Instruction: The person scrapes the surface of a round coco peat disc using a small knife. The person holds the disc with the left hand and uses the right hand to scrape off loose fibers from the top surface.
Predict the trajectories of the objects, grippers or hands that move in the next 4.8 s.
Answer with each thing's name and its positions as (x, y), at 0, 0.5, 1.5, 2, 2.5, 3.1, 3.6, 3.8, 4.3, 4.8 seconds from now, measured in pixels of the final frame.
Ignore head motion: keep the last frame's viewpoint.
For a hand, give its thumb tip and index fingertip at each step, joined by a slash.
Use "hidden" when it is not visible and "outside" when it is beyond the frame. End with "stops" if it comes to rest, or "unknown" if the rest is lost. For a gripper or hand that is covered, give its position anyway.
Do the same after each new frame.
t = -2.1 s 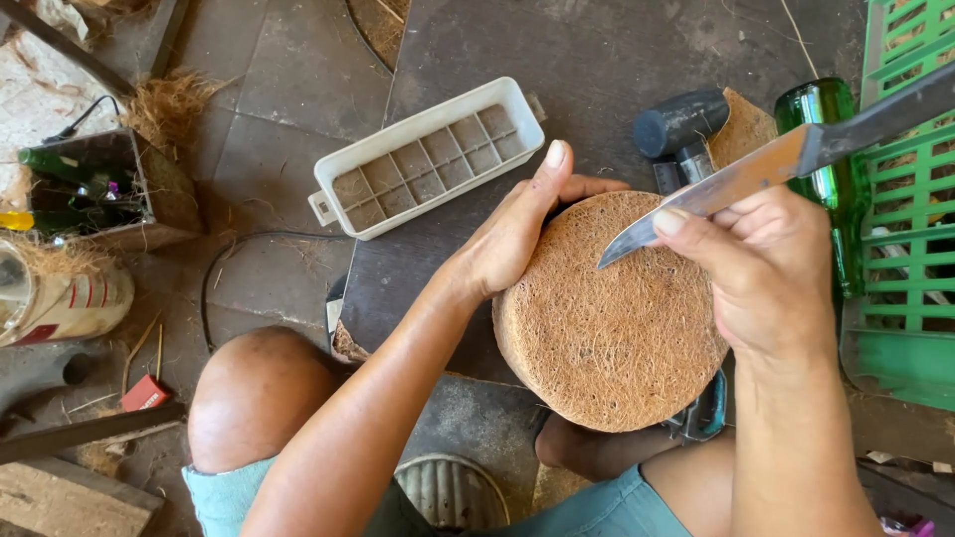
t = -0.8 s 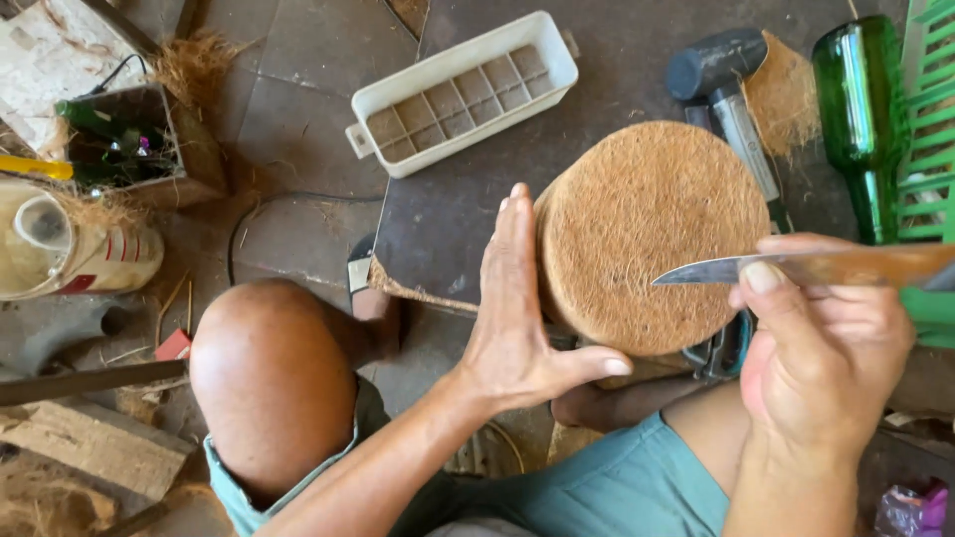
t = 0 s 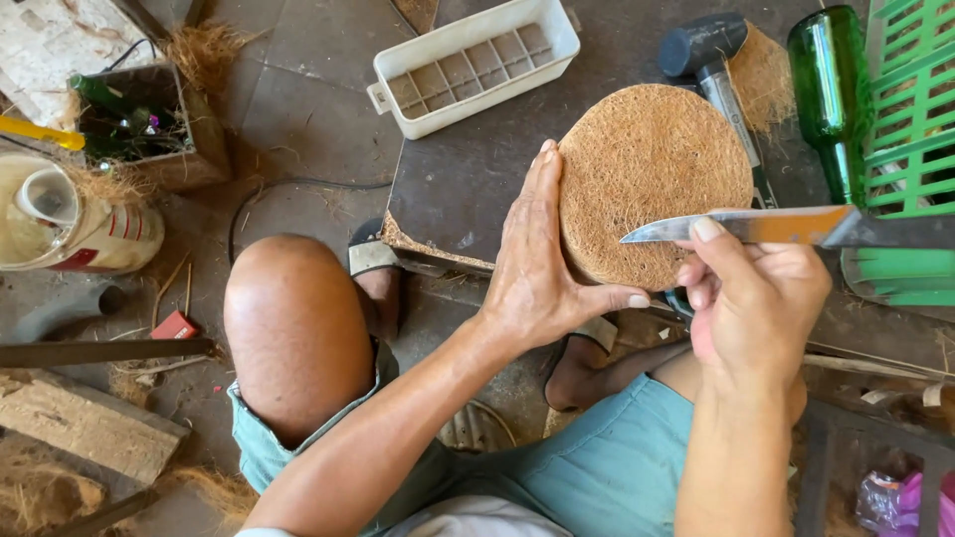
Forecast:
round brown coco fiber disc: (655, 188) (645, 180) (592, 161) (595, 166) (590, 150) (603, 163) stops
knife with black handle: (821, 227) (887, 178) outside (732, 18) (734, 31) (746, 63) (744, 65) (751, 73) (727, 63) (731, 48)
left hand: (643, 304)/(550, 159) (633, 290)/(518, 151) (603, 72)/(581, 8) (585, 86)/(561, 61) (602, 40)/(591, 87) (585, 126)/(551, 71) (588, 167)/(568, 82) stops
right hand: (704, 220)/(695, 242) (807, 165)/(826, 172) outside (748, 9)/(727, 15) (755, 27)/(762, 13) (759, 61)/(778, 39) (762, 67)/(743, 74) (794, 62)/(778, 57) (724, 67)/(725, 50) (712, 52)/(709, 65)

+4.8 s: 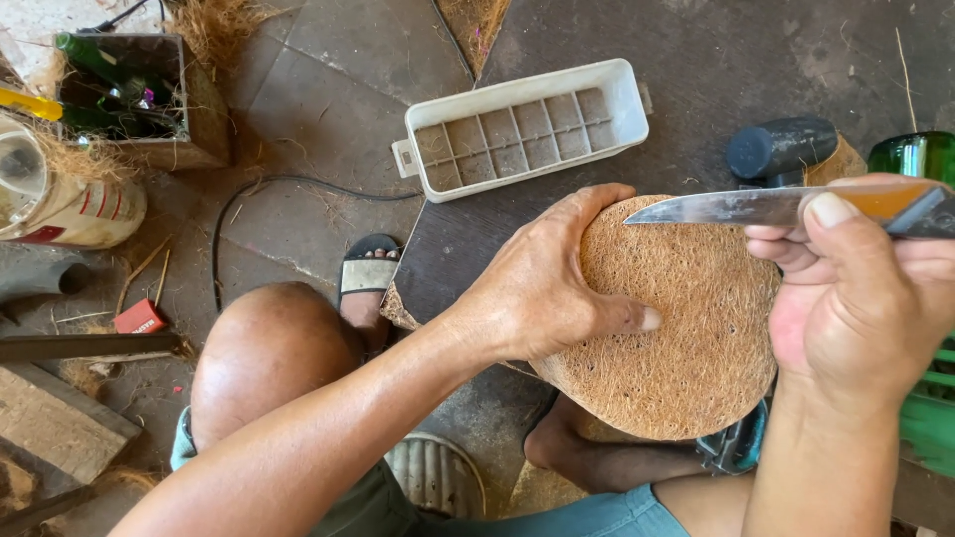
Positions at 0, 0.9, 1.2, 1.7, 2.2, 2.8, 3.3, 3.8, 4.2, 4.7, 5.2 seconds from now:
round brown coco fiber disc: (664, 318) (668, 320) (673, 323) (673, 323) (669, 315) (672, 313) (670, 317) (677, 317) (690, 317) (690, 322) (703, 323)
knife with black handle: (843, 206) (846, 201) (893, 205) (888, 207) (867, 207) (863, 204) (839, 211) (842, 210) (879, 225) (843, 224) (862, 225)
left hand: (652, 324)/(636, 195) (650, 321)/(645, 193) (672, 307)/(625, 176) (656, 304)/(650, 198) (653, 305)/(586, 171) (646, 315)/(601, 193) (573, 215)/(618, 193) (572, 208)/(627, 193) (601, 287)/(577, 200) (659, 351)/(599, 215) (676, 342)/(615, 209)
right hand: (819, 205)/(808, 215) (816, 202)/(789, 221) (877, 202)/(848, 221) (857, 205)/(828, 231) (817, 206)/(796, 226) (828, 208)/(801, 226) (779, 218)/(758, 239) (799, 213)/(779, 232) (828, 230)/(807, 229) (796, 236)/(770, 243) (810, 233)/(785, 245)

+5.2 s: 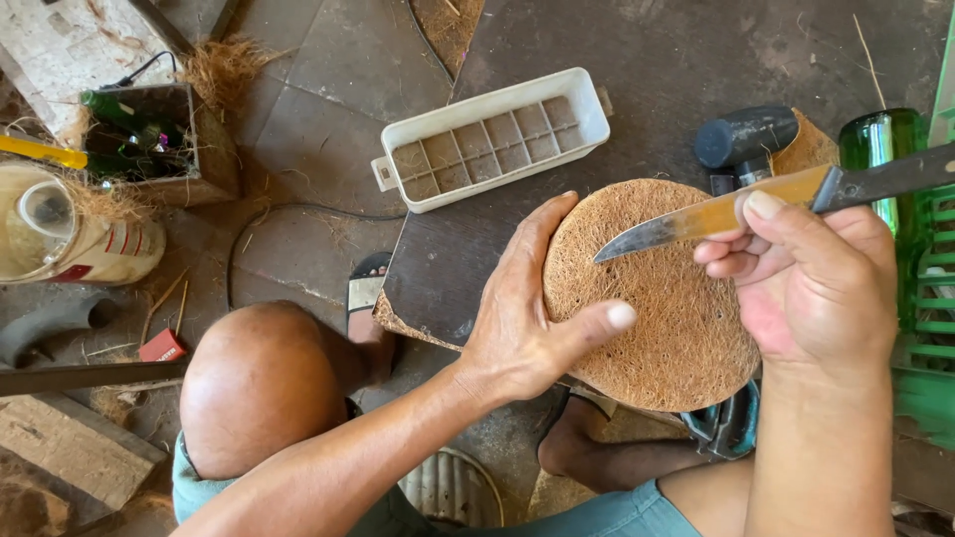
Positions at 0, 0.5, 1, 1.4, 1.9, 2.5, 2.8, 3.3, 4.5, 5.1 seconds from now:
round brown coco fiber disc: (654, 295) (656, 289) (665, 277) (665, 280) (664, 280) (665, 278) (672, 279) (672, 274) (660, 317) (671, 317)
knife with black handle: (798, 192) (866, 159) (874, 167) (816, 191) (811, 176) (810, 175) (816, 172) (867, 159) (845, 180) (871, 177)
left hand: (623, 312)/(569, 198) (635, 303)/(560, 196) (591, 219)/(586, 163) (542, 228)/(579, 184) (546, 222)/(584, 184) (561, 213)/(588, 178) (577, 212)/(599, 174) (588, 279)/(545, 207) (662, 306)/(637, 186) (672, 294)/(638, 172)
right hand: (753, 205)/(733, 219) (832, 159)/(815, 168) (837, 166)/(835, 179) (751, 210)/(736, 213) (729, 207)/(706, 217) (727, 205)/(704, 219) (732, 202)/(711, 215) (829, 168)/(813, 190) (759, 180)/(745, 205) (808, 179)/(793, 195)

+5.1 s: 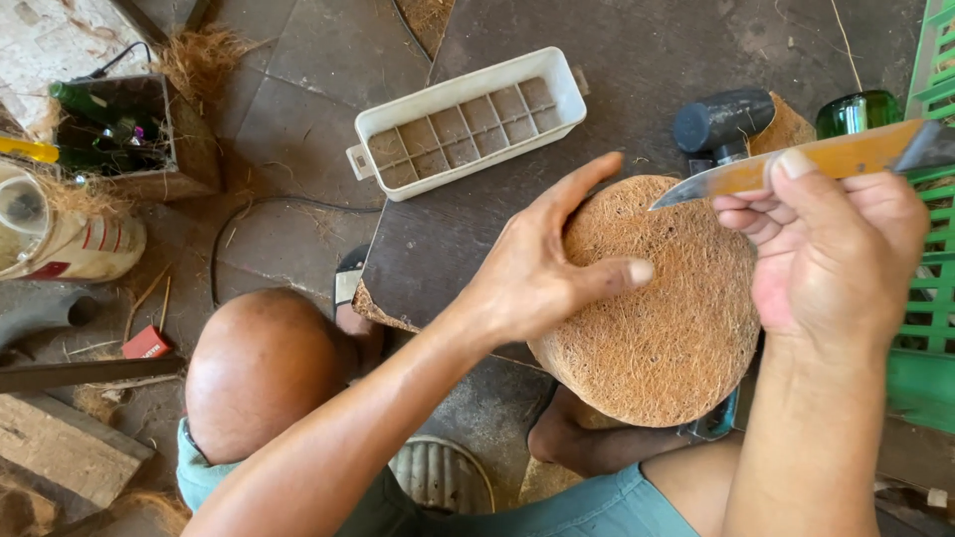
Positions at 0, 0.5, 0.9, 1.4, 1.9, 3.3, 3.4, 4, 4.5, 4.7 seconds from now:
round brown coco fiber disc: (649, 300) (659, 298) (663, 294) (662, 292) (669, 294) (643, 265) (642, 265) (652, 267) stops
knife with black handle: (843, 157) (841, 150) (867, 163) (805, 158) (885, 159) (793, 159) (791, 160) (822, 162) (782, 164) (788, 163)
left hand: (648, 275)/(617, 155) (626, 308)/(578, 193) (635, 296)/(613, 174) (575, 196)/(613, 173) (644, 288)/(585, 193) (537, 222)/(574, 181) (537, 221)/(572, 180) (561, 243)/(556, 171) (645, 310)/(579, 191) (650, 311)/(583, 189)
right hand: (782, 160)/(769, 176) (787, 152)/(781, 168) (832, 167)/(814, 176) (719, 192)/(713, 202) (862, 161)/(856, 177) (714, 173)/(703, 193) (716, 171)/(706, 189) (775, 157)/(765, 169) (710, 166)/(701, 189) (722, 162)/(715, 179)

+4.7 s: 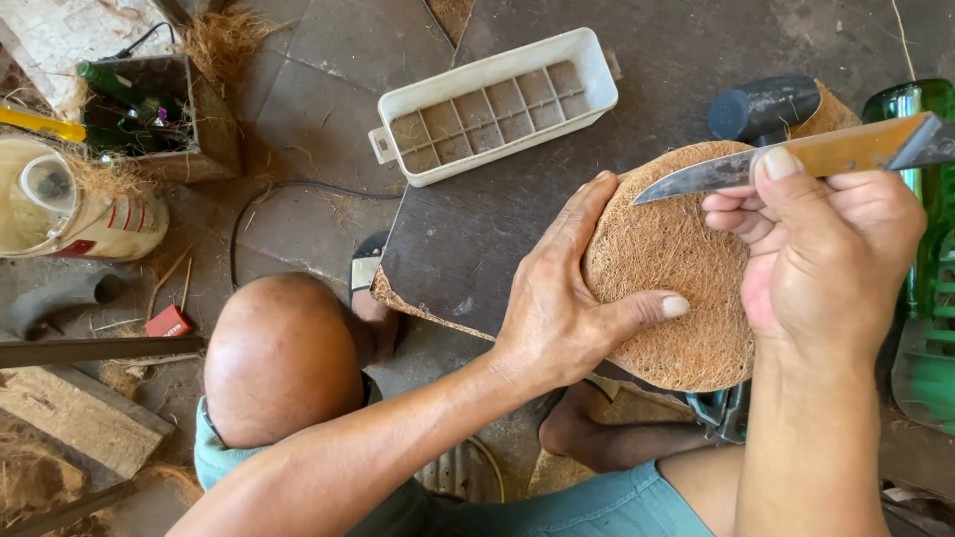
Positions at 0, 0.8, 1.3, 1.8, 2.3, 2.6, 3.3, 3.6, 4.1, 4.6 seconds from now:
round brown coco fiber disc: (682, 267) (675, 262) (685, 264) (698, 249) (687, 254) (689, 255) (690, 251) (690, 252) (695, 249) (709, 246)
knife with black handle: (839, 152) (812, 156) (842, 158) (903, 152) (834, 152) (837, 155) (827, 156) (829, 156) (835, 153) (920, 145)
left hand: (679, 307)/(610, 177) (678, 304)/(604, 172) (671, 292)/(605, 175) (666, 298)/(581, 147) (669, 302)/(604, 172) (670, 303)/(607, 174) (691, 329)/(605, 170) (681, 308)/(597, 173) (679, 292)/(606, 165) (664, 331)/(553, 195)
right hand: (764, 151)/(755, 169) (729, 172)/(724, 190) (804, 154)/(789, 183) (840, 153)/(819, 165) (745, 160)/(733, 178) (761, 157)/(754, 176) (749, 173)/(734, 193) (749, 174)/(738, 197) (749, 170)/(739, 191) outside

